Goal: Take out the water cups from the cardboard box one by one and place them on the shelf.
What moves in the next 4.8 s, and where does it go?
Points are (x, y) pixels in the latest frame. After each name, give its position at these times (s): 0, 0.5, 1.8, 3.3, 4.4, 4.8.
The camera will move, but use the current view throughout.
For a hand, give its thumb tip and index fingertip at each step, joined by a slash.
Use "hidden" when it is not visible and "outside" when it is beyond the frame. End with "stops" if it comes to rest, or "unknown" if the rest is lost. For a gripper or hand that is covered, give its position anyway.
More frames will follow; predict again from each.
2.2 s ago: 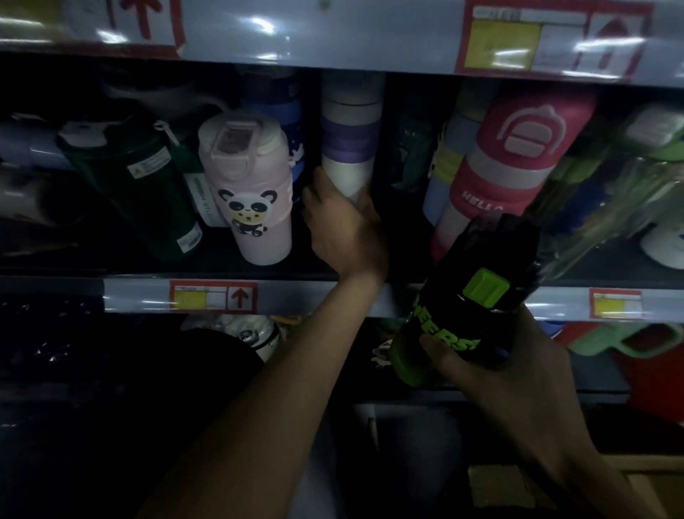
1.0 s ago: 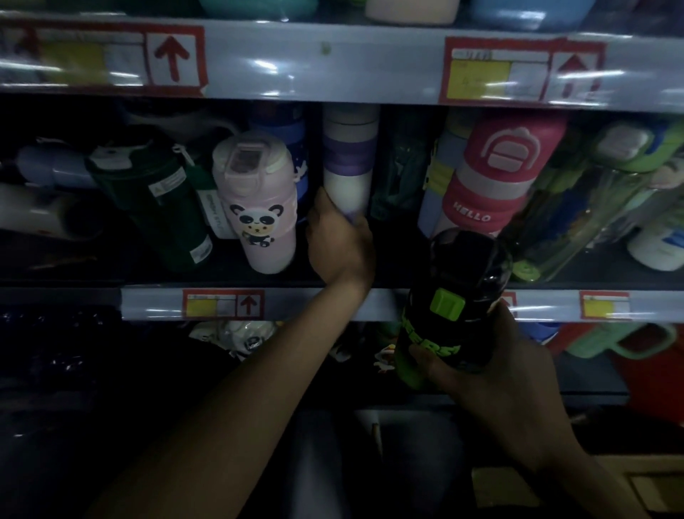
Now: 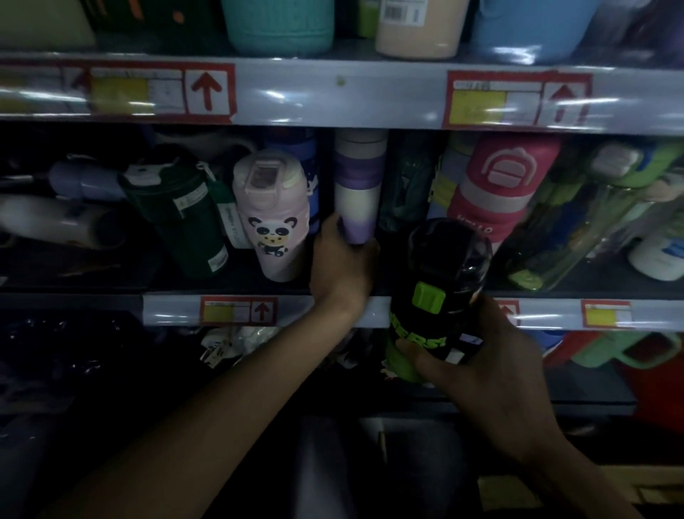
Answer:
black and green bottle: (436, 302) (424, 284) (349, 217) (354, 213) stops
left hand: (376, 238)/(360, 222) (348, 265)/(364, 252) (324, 245)/(328, 223) (334, 272)/(334, 234) (342, 275)/(326, 233) (337, 273)/(333, 243)
right hand: (401, 350)/(433, 309) (389, 325)/(425, 283) (339, 254)/(368, 212) (348, 257)/(371, 241) (350, 256)/(372, 233) (350, 259)/(372, 241)

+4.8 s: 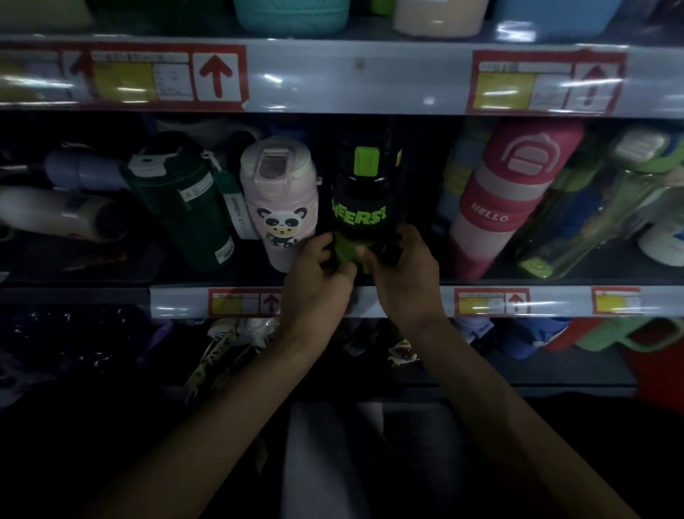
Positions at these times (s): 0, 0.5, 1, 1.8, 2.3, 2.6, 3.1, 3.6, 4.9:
pink HELLO bottle: (502, 198) (502, 198) (502, 198) (503, 197) (527, 212) (555, 233) (579, 285) (563, 313) (570, 308)
lavender and yellow bottle: (460, 173) (460, 173) (460, 173) (460, 173) (460, 173) (460, 173) (460, 173) (475, 176) (469, 172)
left hand: (347, 263)/(344, 233) (339, 262)/(333, 233) (400, 268)/(404, 255) (513, 225)/(485, 193) (497, 249)/(482, 220) (512, 265)/(508, 235) (506, 250)/(504, 235) (483, 210)/(441, 180) (468, 221)/(435, 202)
right hand: (360, 249)/(382, 230) (366, 258)/(393, 223) (437, 271)/(447, 247) (479, 241)/(511, 213) (485, 245)/(514, 221) (505, 268)/(523, 255) (520, 331)/(561, 287) (519, 365)/(557, 322) (526, 360)/(556, 324)

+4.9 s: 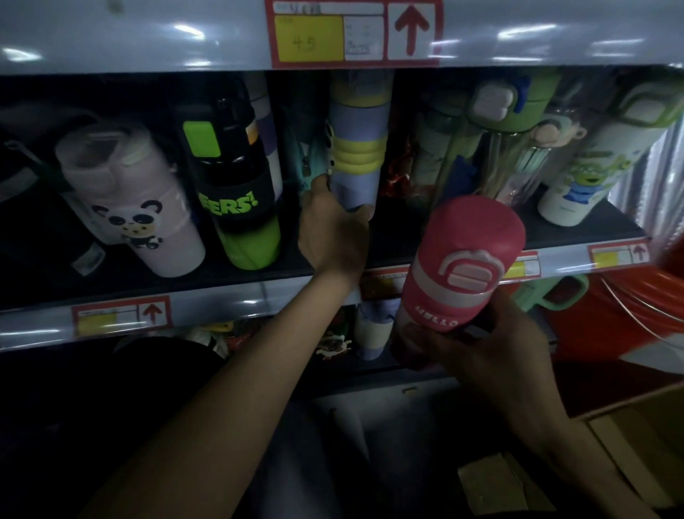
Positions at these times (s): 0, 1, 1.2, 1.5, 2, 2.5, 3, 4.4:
pink HELLO bottle: (451, 280) (420, 247) (411, 219) (384, 194) (368, 174) stops
left hand: (367, 200)/(333, 183) (346, 227)/(338, 202) (340, 236)/(346, 223) (328, 229)/(345, 221) (326, 226)/(339, 204) (328, 247)/(339, 199) (330, 246)/(338, 203) (340, 246)/(335, 209)
right hand: (412, 341)/(444, 299) (378, 314)/(409, 266) (358, 289)/(395, 239) (342, 251)/(388, 191) (344, 219)/(373, 181) (347, 210)/(382, 184) (351, 235)/(381, 198) (357, 248)/(367, 199)

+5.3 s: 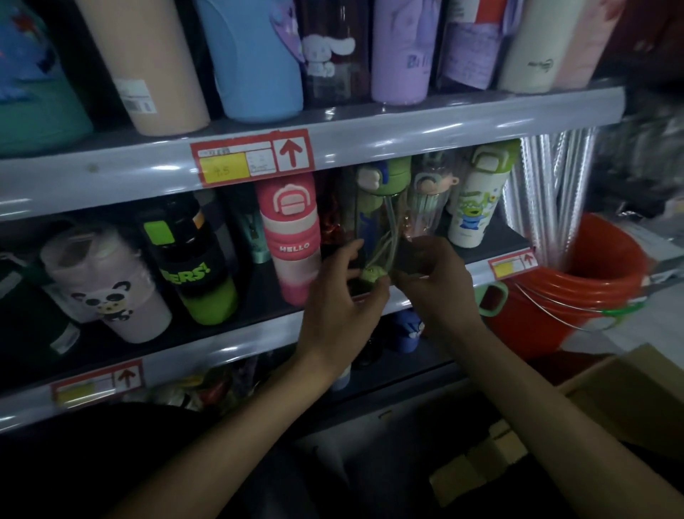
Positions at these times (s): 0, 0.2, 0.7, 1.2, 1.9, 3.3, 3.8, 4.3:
clear bottle with green lid and blue handle: (378, 219) (379, 220) (377, 215) (424, 226) (446, 248) (455, 241) stops
left hand: (386, 276)/(366, 237) (393, 256)/(357, 212) (381, 253)/(362, 223) (378, 269)/(382, 245) (377, 252)/(366, 231) (377, 228)/(336, 224) (380, 229)/(340, 227) (377, 236)/(340, 230)
right hand: (390, 275)/(408, 250) (379, 277)/(402, 248) (376, 258)/(387, 234) (393, 262)/(412, 235) (410, 285)/(425, 268) (415, 277)/(428, 262) (420, 276)/(427, 262) (414, 279)/(430, 264)

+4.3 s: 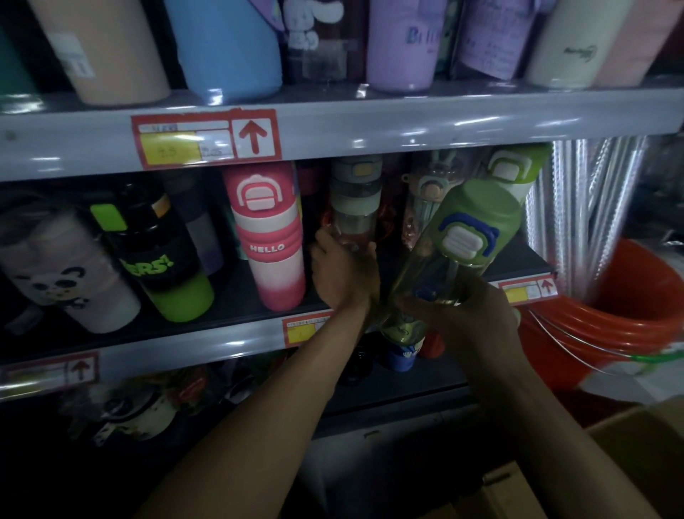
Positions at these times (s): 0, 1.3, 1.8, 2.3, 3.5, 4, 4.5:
clear bottle with green lid and blue handle: (449, 257) (393, 235) (373, 224) (372, 223) (365, 223) stops
clear pink bottle with bunny ears: (427, 198) (427, 198) (427, 198) (427, 198) (427, 198) (448, 209) (428, 205)
white cartoon bottle with green lid: (511, 180) (511, 180) (511, 180) (511, 180) (511, 180) (511, 180) (504, 201)
left hand: (373, 243)/(332, 233) (351, 285)/(365, 258) (350, 284)/(364, 248) (346, 283)/(361, 250) (354, 312)/(359, 280) (461, 269)/(453, 236) (442, 240)/(395, 214)
right hand: (400, 299)/(423, 283) (361, 272)/(375, 257) (349, 265)/(381, 233) (354, 260)/(382, 235) (416, 271)/(435, 259) (498, 256)/(513, 251) (471, 243)/(492, 240)

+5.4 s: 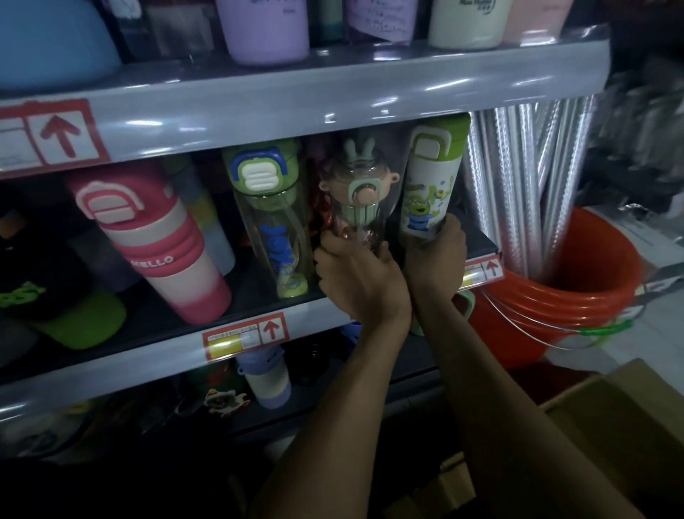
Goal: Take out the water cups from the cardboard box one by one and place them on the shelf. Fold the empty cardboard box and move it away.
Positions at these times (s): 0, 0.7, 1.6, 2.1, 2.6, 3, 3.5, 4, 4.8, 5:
open cardboard box: (588, 455) (588, 455) (588, 455) (588, 455) (588, 455) (588, 455) (588, 455) (588, 455) outside outside
left hand: (383, 242)/(330, 237) (382, 245)/(329, 243) (382, 243)/(329, 241) (383, 242)/(330, 240) (380, 251)/(315, 231) (402, 270)/(339, 230) (491, 385)/(486, 325) outside/(670, 497) outside outside
right hand: (405, 232)/(436, 221) (398, 236)/(442, 220) (401, 243)/(435, 222) (404, 242)/(434, 223) (400, 234)/(437, 218) (438, 278)/(475, 231) (551, 423)/(657, 360) outside outside unknown

